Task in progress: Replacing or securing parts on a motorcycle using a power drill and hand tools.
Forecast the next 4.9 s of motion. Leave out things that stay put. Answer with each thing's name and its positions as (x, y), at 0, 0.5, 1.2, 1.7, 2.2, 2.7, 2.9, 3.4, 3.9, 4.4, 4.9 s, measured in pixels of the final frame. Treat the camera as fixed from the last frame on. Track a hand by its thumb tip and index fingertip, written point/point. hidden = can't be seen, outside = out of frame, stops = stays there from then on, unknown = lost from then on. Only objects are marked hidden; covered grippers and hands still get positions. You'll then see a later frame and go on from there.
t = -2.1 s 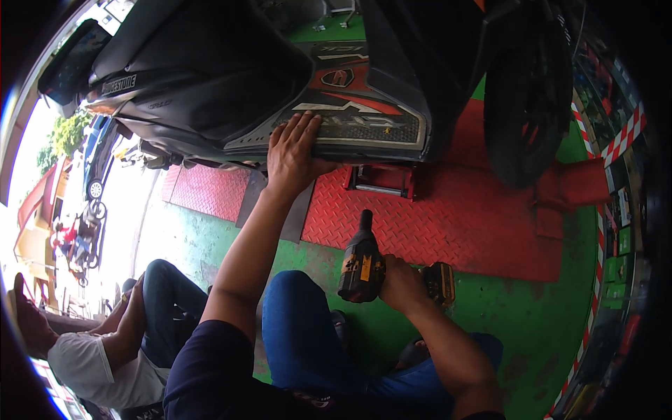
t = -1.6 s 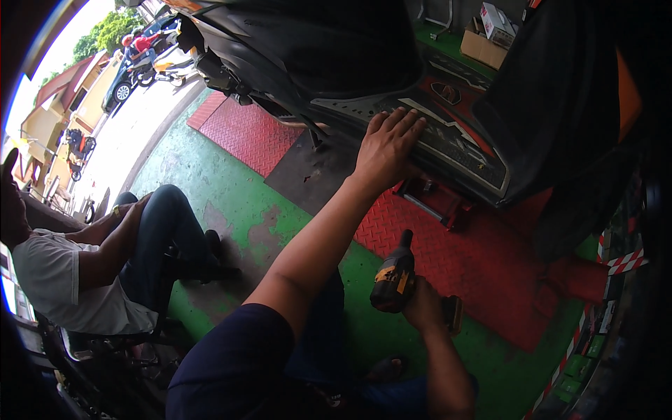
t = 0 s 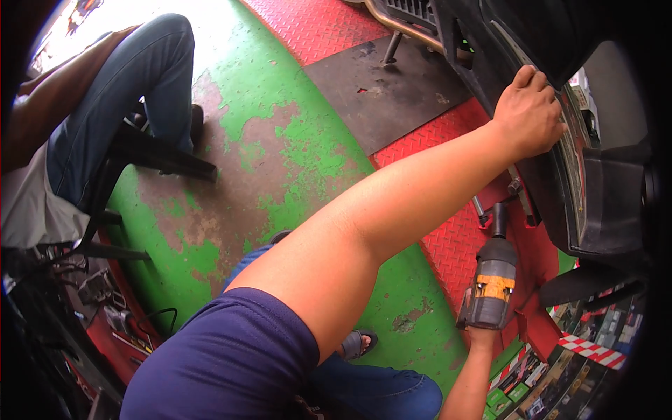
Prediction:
yellow and black cordless impact wrench: (491, 286) (480, 273) (472, 244) (467, 235) (473, 231) (470, 230) (467, 227) (469, 229) (462, 229) (445, 239) (480, 299)
long black impact socket: (500, 219) (505, 212) (513, 194) (514, 191) (520, 188) (524, 194) (524, 194) (526, 198) (521, 197) (532, 228) (575, 321)
left hand: (565, 132)/(545, 110) (524, 49)/(477, 5) (485, 7)/(419, 1) (489, 6)/outside (486, 7)/(439, 6) (496, 13)/(481, 26) (493, 14)/(478, 26) (494, 15)/(478, 27) (486, 19)/(472, 30) (472, 11)/(448, 18) (469, 13)/(439, 16)
right hand: (470, 292)/(476, 286) (463, 279)/(480, 269) (463, 258)/(488, 248) (455, 252)/(478, 243) (455, 240)/(469, 231) (449, 236)/(468, 227) (448, 236)/(466, 225) (454, 237)/(466, 232) (446, 238)/(461, 230) (433, 254)/(450, 246) (448, 314)/(461, 293)

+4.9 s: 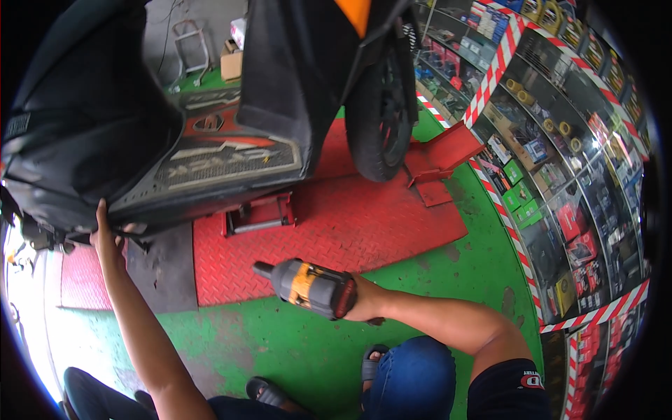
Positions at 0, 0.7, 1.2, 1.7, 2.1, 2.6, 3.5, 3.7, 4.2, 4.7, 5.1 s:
yellow and black cordless impact wrench: (312, 288) (333, 258) (332, 249) (368, 244) stops
long black impact socket: (264, 270) (328, 212) (357, 190) (412, 172) hidden hidden hidden hidden hidden hidden hidden
left hand: (104, 200)/(111, 210) (211, 310)/(201, 295) (300, 334)/(301, 317) outside (596, 374)/(585, 358) unknown
right hand: (327, 314)/(316, 291) (352, 254)/(347, 241) (340, 252)/(337, 235) outside unknown

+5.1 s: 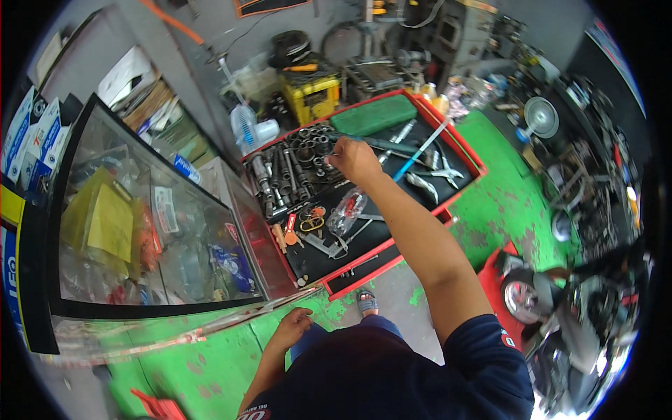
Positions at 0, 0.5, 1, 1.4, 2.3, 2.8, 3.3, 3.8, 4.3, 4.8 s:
short chrome socket: hidden (338, 154) (342, 205) (345, 219) (349, 297) (335, 310) (334, 322) (326, 326) (324, 330) hidden
red tool cart drawer: (378, 262) (378, 262) (378, 262) (378, 262) (378, 262) (378, 262) (378, 262) (391, 254) (391, 257) (399, 271)
left hand: (309, 322)/(311, 315) (309, 341)/(312, 334) (338, 235)/(321, 203) (343, 236)/(330, 210) (360, 300)/(354, 287) (346, 316)/(342, 305) (345, 325)/(342, 316) (336, 331)/(334, 322) (330, 336)/(331, 330) (357, 334)/(351, 329)
right hand: (329, 161)/(340, 154) (345, 148)/(338, 143) (351, 188)/(344, 195) (348, 194)/(355, 215) (366, 257)/(377, 274) (385, 275)/(390, 287) (385, 284)/(393, 297) (396, 261)/(398, 264) (404, 269)/(407, 261) (422, 304)/(426, 296)

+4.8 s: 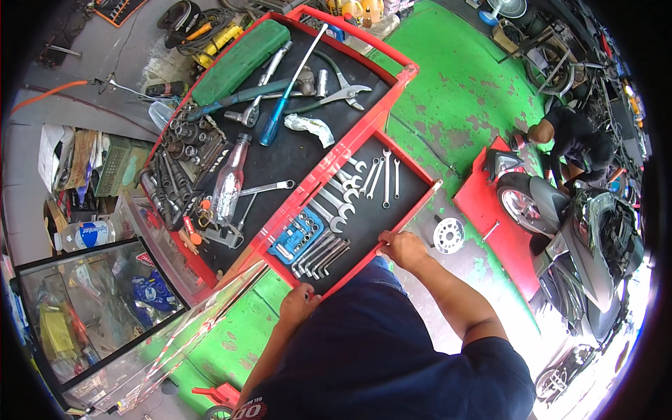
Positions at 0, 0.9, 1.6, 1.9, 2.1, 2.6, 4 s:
short chrome socket: hidden hidden (313, 285) hidden hidden hidden (218, 411)
silver ring wrench: (265, 188) (265, 188) (265, 188) (265, 188) (258, 191) (277, 165) hidden
red tool cart drawer: (346, 215) (353, 219) (339, 205) (316, 199) (316, 199) (316, 199) hidden
left hand: (317, 297)/(310, 292) (341, 307)/(330, 305) (325, 284)/(319, 283) (312, 255)/(316, 252) (325, 268)/(329, 267) (322, 304)/(326, 305) (216, 416)/(221, 413)
right hand: (380, 251)/(384, 240) (390, 260)/(395, 241) (366, 230)/(368, 214) (318, 223)/(324, 216) (277, 196)/(283, 184) (295, 134)/(297, 122) (196, 412)/(191, 405)

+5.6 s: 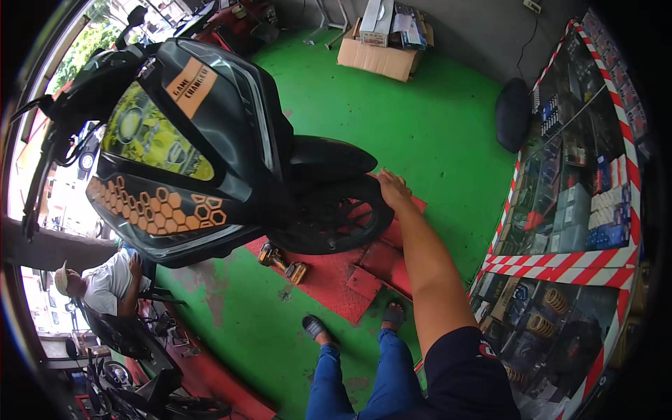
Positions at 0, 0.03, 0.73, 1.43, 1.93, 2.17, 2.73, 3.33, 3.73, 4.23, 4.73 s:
yellow and black cordless impact wrench: (277, 260) (277, 260) (277, 260) (277, 260) (277, 260) (277, 260) (278, 280) (306, 313) (318, 303) stops
long black impact socket: hidden hidden hidden hidden (278, 232) (278, 232) (266, 263) (274, 261) (288, 256) (290, 256) (284, 244)
short chrome socket: hidden hidden (276, 384) (258, 353) (270, 303) hidden hidden hidden hidden hidden hidden
silver ring wrench: hidden hidden (284, 394) (260, 365) (279, 306) (267, 293) (255, 283) (268, 268) (279, 261) (276, 259) (278, 256)
black scooter front wheel: (334, 213) (335, 213) (333, 232) (319, 250) (305, 257) stops
left hand: outside outside (285, 384)/(279, 385) (267, 355)/(261, 356) (275, 298)/(275, 303) (262, 286)/(263, 292) (257, 264)/(261, 271) (281, 256)/(276, 259) (292, 251)/(286, 249) (295, 260)/(289, 257) (292, 245)/(285, 240)
right hand: (379, 176)/(385, 172) (377, 175)/(382, 171) (359, 269)/(366, 242) (317, 296)/(333, 279) (291, 302)/(294, 283) (279, 267)/(287, 250) (289, 289)/(289, 273) (314, 322)/(310, 310) (323, 314)/(319, 308) stops

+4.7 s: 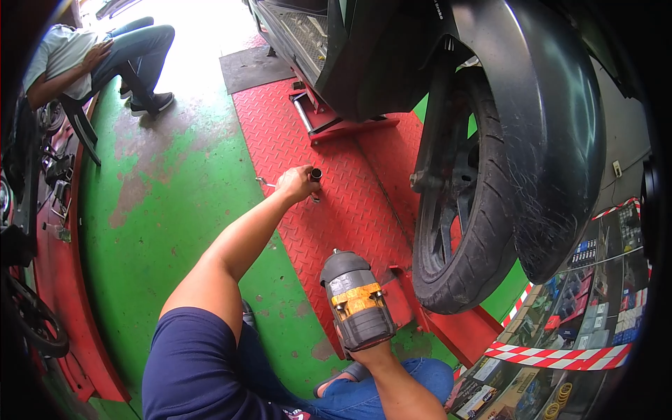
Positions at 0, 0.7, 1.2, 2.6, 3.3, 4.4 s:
yellow and black cordless impact wrench: (356, 300) (370, 290) (368, 289) (376, 279) (363, 302) (546, 370)
short chrome socket: hidden (318, 193) (335, 209) (329, 234) (309, 246) (571, 317)
silver ring wrench: (281, 188) (302, 205) (338, 225) hidden (291, 208) (349, 162)
left hand: (320, 186)/(311, 174) (328, 183)/(334, 192) (350, 189)/(349, 196) (349, 206)/(338, 227) (325, 168)/(333, 200) (362, 157)/(348, 167)
right hand: (335, 326)/(339, 311) (341, 313)/(341, 305) (339, 306)/(340, 295) (338, 305)/(337, 285) (327, 329)/(328, 311) (526, 379)/(527, 350)

